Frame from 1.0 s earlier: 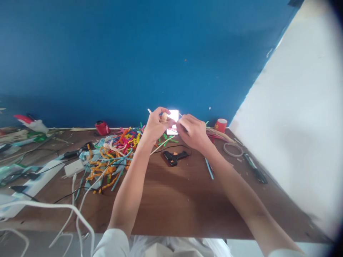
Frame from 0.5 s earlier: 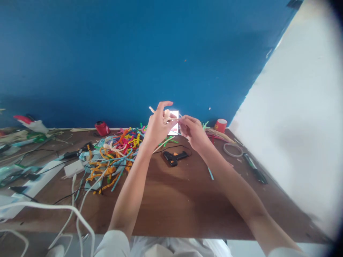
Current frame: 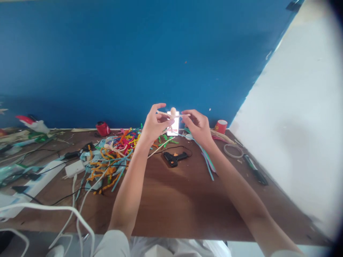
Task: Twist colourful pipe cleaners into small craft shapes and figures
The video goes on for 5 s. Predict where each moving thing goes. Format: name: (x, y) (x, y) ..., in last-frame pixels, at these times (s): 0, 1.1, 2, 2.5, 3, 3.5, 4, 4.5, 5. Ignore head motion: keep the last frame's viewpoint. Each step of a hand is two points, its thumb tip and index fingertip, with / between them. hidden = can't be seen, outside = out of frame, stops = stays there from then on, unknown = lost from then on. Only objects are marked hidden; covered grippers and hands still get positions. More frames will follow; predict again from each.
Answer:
cream pipe cleaner figure: (173, 116) (181, 116) (184, 117) (184, 116) (183, 117) stops
left hand: (175, 121)/(166, 106) (183, 119)/(178, 114) (190, 128)/(190, 118) (187, 128)/(189, 118) (189, 123)/(189, 123) (184, 124)/(185, 120) (188, 120)/(184, 117) (190, 119)/(179, 120) (188, 117)/(182, 122)
right hand: (183, 117)/(181, 116) (186, 114)/(185, 120) (189, 113)/(188, 118) (188, 113)/(188, 118) (188, 114)/(187, 119) (187, 114)/(186, 119) (187, 115)/(187, 120) stops

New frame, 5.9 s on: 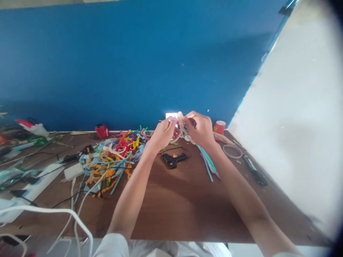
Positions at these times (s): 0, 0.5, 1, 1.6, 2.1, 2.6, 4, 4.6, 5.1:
cream pipe cleaner figure: (181, 121) (182, 121) (183, 120) (179, 118) (173, 116) (174, 116) (168, 126) (136, 131) (133, 133)
left hand: (176, 118)/(180, 128) (174, 114)/(180, 126) (175, 114)/(181, 124) (183, 126)/(183, 126) (178, 123)/(176, 120) (179, 123)/(177, 123) (170, 131)/(168, 134) (138, 133)/(136, 134) (133, 132)/(127, 133)
right hand: (183, 118)/(185, 125) (184, 116)/(185, 124) (186, 115)/(186, 123) (184, 116)/(184, 122) (178, 124)/(178, 114) (180, 127)/(178, 111) (187, 122)/(184, 120) (201, 133)/(199, 134) (198, 135)/(200, 135)

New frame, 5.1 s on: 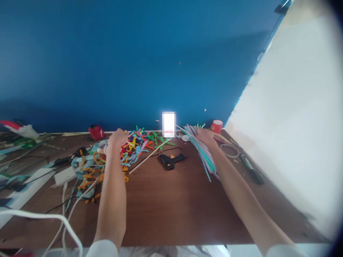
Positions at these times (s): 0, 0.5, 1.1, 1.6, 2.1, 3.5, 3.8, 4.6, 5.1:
pair of pink pipe cleaners: hidden (201, 138) (202, 136) (212, 116) (236, 102) (173, 123) (172, 122) (177, 127) (174, 125)
single pink pipe cleaner: hidden hidden hidden hidden hidden (167, 118) (168, 124) (151, 138) hidden
left hand: (128, 133)/(123, 134) (164, 130)/(162, 130) (213, 162)/(208, 155) (213, 162)/(209, 154) (199, 152)/(195, 155) (168, 124)/(165, 132) (173, 127)/(170, 133) (157, 131)/(156, 136) (177, 131)/(175, 140)
right hand: (196, 135)/(197, 135) (195, 128)/(195, 130) (193, 129)/(194, 132) (213, 109)/(211, 108) (247, 91)/(240, 95) (177, 119)/(176, 123) (174, 121)/(174, 122) (181, 118)/(182, 120) (176, 118)/(176, 121)

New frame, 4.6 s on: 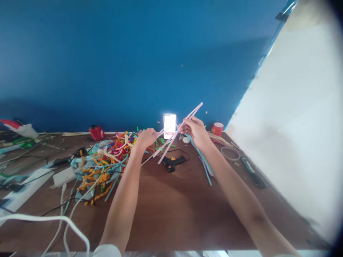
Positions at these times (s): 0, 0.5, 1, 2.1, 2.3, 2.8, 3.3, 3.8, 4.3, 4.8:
pair of pink pipe cleaners: (179, 129) (176, 127) (174, 126) (170, 120) (170, 120) (170, 124) (171, 124) (172, 126) stops
left hand: (158, 133)/(157, 138) (179, 133)/(177, 142) (174, 131)/(173, 138) (170, 119)/(170, 125) (171, 120)/(170, 124) (173, 120)/(171, 122) (173, 120)/(170, 126) (173, 120)/(171, 129) (176, 122)/(175, 125) (177, 122)/(173, 128)
right hand: (183, 119)/(184, 122) (178, 120)/(179, 123) (174, 123)/(173, 125) (177, 125)/(178, 133) (176, 127)/(176, 133) (178, 128)/(176, 134) (173, 128)/(173, 130) (174, 130)/(174, 132) stops

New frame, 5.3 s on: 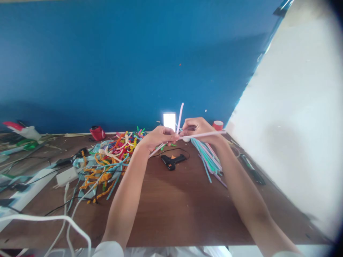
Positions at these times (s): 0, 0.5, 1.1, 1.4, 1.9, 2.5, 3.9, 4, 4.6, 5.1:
pair of pink pipe cleaners: (177, 137) (177, 142) (176, 128) (173, 120) (171, 120) (173, 121) (175, 120) (175, 119) (175, 124) (175, 122)
left hand: (181, 138)/(176, 141) (179, 143)/(176, 146) (180, 131)/(176, 132) (173, 119)/(169, 124) (172, 117)/(169, 124) (175, 120)/(170, 124) (174, 118)/(169, 120) (175, 118)/(172, 120) (177, 119)/(174, 129) (177, 119)/(175, 127)
right hand: (179, 134)/(185, 135) (183, 134)/(182, 139) (178, 124)/(179, 129) (178, 122)/(175, 126) (175, 125)/(172, 124) (178, 122)/(172, 122) (179, 122)/(177, 122) (178, 121)/(176, 121) (178, 125)/(178, 130) (179, 125)/(178, 128)

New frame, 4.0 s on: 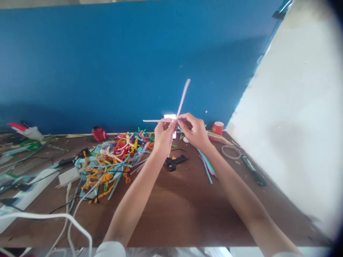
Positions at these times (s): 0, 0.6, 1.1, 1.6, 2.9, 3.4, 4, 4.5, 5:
left hand: (176, 119)/(173, 121) (178, 120)/(175, 130) (178, 120)/(175, 128) (180, 121)/(178, 124) (177, 119)/(176, 123) (173, 120)/(170, 122) (174, 120)/(175, 123) stops
right hand: (179, 122)/(177, 122) (179, 126)/(179, 131) (179, 126)/(178, 129) (182, 125)/(179, 126) (180, 125)/(177, 126) (177, 129)/(172, 126) (177, 128)/(173, 128) (179, 128)/(173, 128) (181, 128)/(174, 126)

